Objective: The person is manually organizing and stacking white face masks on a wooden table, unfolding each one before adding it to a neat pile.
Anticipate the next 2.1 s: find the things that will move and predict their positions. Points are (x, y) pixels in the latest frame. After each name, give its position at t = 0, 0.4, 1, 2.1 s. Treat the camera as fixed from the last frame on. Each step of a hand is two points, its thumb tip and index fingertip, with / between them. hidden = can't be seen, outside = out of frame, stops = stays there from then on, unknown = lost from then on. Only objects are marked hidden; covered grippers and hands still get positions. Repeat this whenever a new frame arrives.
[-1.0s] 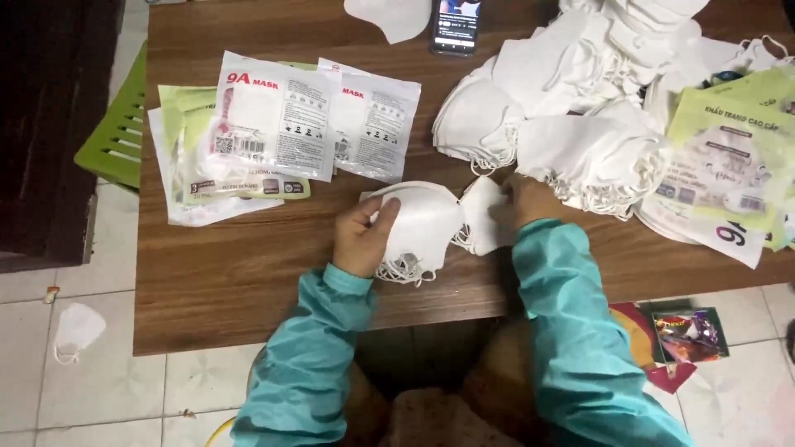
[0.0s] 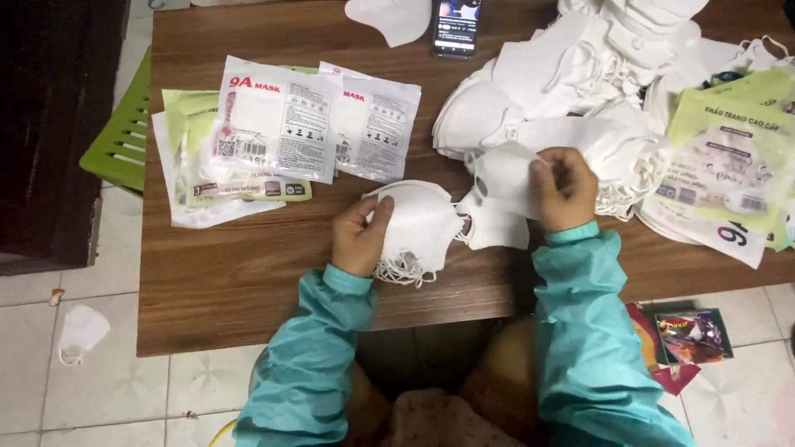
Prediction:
single white face mask: (508, 176) (454, 239) (442, 245) (419, 222)
left hand: (388, 202)/(394, 200) (402, 210)/(407, 209) (409, 214)/(420, 217) (386, 204)/(393, 198)
right hand: (538, 166)/(539, 160) (462, 216)/(461, 202) (448, 221)/(447, 209) (500, 211)/(508, 193)

